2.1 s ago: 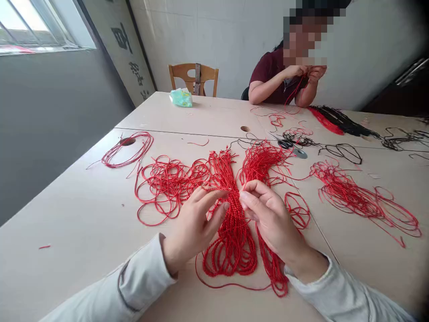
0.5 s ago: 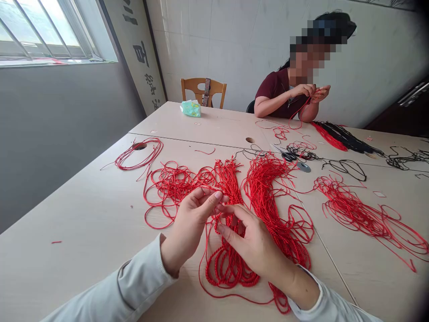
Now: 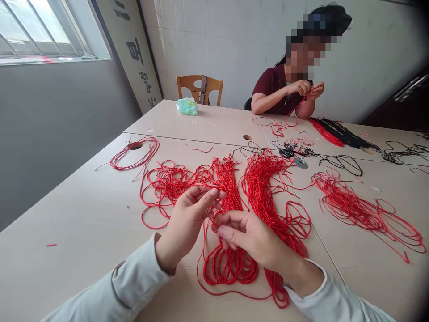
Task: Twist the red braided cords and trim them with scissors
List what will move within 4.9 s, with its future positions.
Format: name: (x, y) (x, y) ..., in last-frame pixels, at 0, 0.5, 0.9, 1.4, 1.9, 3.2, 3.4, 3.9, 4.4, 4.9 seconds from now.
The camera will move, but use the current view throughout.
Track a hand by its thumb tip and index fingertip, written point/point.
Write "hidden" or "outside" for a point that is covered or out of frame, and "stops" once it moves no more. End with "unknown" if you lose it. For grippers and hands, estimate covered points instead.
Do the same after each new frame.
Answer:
red braided cord: (216, 204) (235, 211) (233, 212) (235, 211) (236, 208) (233, 206) (233, 207) (234, 205) (234, 207) (231, 201)
left hand: (219, 191)/(216, 195) (237, 215)/(232, 217) (235, 213)/(231, 222) (233, 213)/(233, 217) (230, 212)/(233, 210) (233, 206)/(230, 215) (233, 207)/(227, 215) (232, 207)/(232, 211) (231, 210)/(233, 213) (228, 201)/(226, 200)
right hand: (216, 228)/(213, 230) (239, 203)/(239, 209) (234, 213)/(234, 217) (244, 212)/(238, 216) (240, 207)/(240, 215) (234, 209)/(233, 208) (235, 208)/(232, 210) (241, 207)/(239, 208) (240, 210)/(237, 209) (238, 203)/(235, 210)

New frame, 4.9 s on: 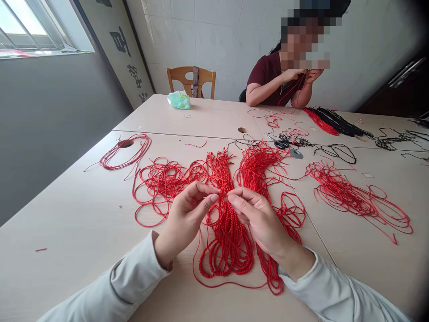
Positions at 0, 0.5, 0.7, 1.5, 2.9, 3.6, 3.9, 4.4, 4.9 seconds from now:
red braided cord: (223, 195) (214, 189) (220, 192) (220, 195) (223, 201) (224, 199) (223, 200) (226, 201) (221, 205)
left hand: (220, 196)/(218, 195) (213, 191)/(210, 192) (217, 196)/(216, 196) (217, 192)/(214, 196) (224, 203)/(219, 209) (219, 201)/(220, 210) (215, 202)/(217, 211) (227, 207)/(224, 209) (221, 202)/(214, 210)
right hand: (230, 197)/(228, 204) (250, 180)/(245, 171) (230, 199)/(225, 188) (226, 201)/(225, 203) (227, 202)/(227, 210) (230, 199)/(229, 204) (228, 200)/(226, 206) (230, 200)/(229, 205) (219, 211)/(219, 218)

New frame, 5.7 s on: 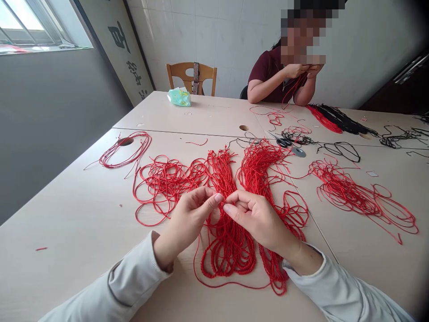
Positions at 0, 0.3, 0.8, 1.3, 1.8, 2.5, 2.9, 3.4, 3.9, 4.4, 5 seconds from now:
red braided cord: (223, 200) (227, 202) (232, 205) (233, 206) (232, 203) (231, 205) (230, 205) stops
left hand: (224, 196)/(221, 206) (231, 207)/(224, 216) (237, 211)/(234, 213) (240, 213)/(234, 220) (232, 208)/(235, 209) (237, 216)/(233, 215) (236, 213)/(231, 217) (236, 213)/(229, 219) (234, 215)/(229, 215) (227, 204)/(225, 215) (223, 214)/(222, 225)
right hand: (225, 207)/(227, 212) (229, 201)/(227, 203) (231, 197)/(232, 203) (234, 196)/(234, 200) (237, 190)/(236, 196) (234, 195)/(232, 200) (231, 201)/(230, 204) (230, 202)/(230, 205) (230, 204)/(229, 205) (227, 208)/(229, 205) (225, 207)/(229, 209)

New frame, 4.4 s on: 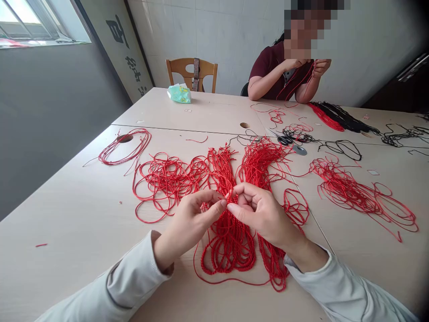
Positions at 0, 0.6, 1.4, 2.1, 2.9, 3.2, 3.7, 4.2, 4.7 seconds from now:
left hand: (228, 201)/(226, 212) (223, 212)/(222, 222) (225, 196)/(225, 203) (227, 196)/(225, 200) (228, 197)/(225, 204) (217, 187)/(225, 202) (231, 206)/(223, 211) (225, 199)/(221, 206) (224, 197)/(220, 199)
right hand: (228, 206)/(230, 202) (226, 205)/(229, 206) (236, 198)/(238, 205) (229, 209)/(227, 208) (226, 205)/(224, 202) (230, 198)/(230, 199) (230, 205)/(232, 204) (230, 195)/(231, 196) (235, 195)/(229, 197)

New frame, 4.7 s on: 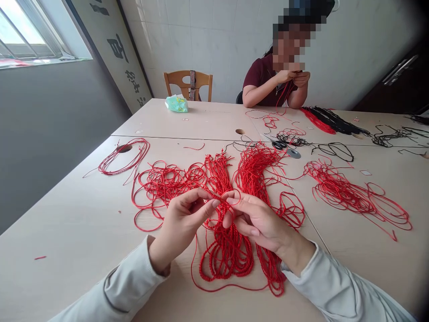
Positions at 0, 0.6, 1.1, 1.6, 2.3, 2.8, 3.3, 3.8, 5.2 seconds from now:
red braided cord: (221, 199) (223, 203) (224, 202) (226, 203) (225, 205) (220, 203) (221, 209) (224, 201) (221, 202)
left hand: (219, 203)/(216, 205) (225, 209)/(214, 213) (225, 209)/(216, 214) (226, 208)/(221, 217) (207, 215)/(201, 221) (218, 207)/(214, 219) (217, 220)/(213, 226) (225, 205)/(224, 211) (223, 204)/(221, 212)
right hand: (231, 200)/(225, 202) (230, 207)/(221, 209) (232, 204)/(226, 199) (233, 201)/(230, 203) (236, 190)/(238, 196) (227, 201)/(227, 207) (230, 205)/(227, 212) (231, 199)/(228, 202) (228, 202)/(224, 203)

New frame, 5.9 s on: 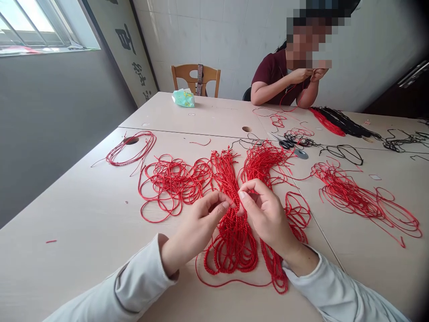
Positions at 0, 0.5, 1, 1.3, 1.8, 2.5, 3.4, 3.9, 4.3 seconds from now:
red braided cord: (233, 202) (226, 200) (227, 205) (224, 202) (216, 201) (164, 150) (231, 156) (239, 150) (239, 148)
black-handled scissors: (283, 142) (283, 142) (283, 142) (283, 142) (283, 142) (283, 142) (281, 138) (289, 127) (271, 161)
left hand: (232, 202)/(235, 209) (230, 197)/(227, 201) (230, 198)/(224, 204) (225, 194)/(219, 202) (216, 185)/(213, 194) (120, 134)/(124, 135) (236, 153)/(229, 158) (243, 148)/(238, 155) (241, 145)/(240, 156)
right hand: (240, 194)/(239, 198) (229, 202)/(230, 206) (229, 212)/(230, 220) (226, 207)/(230, 214) (221, 212)/(224, 218) (270, 169)/(266, 174) (282, 142)/(284, 139) (287, 134)/(288, 133) (272, 170)/(274, 169)

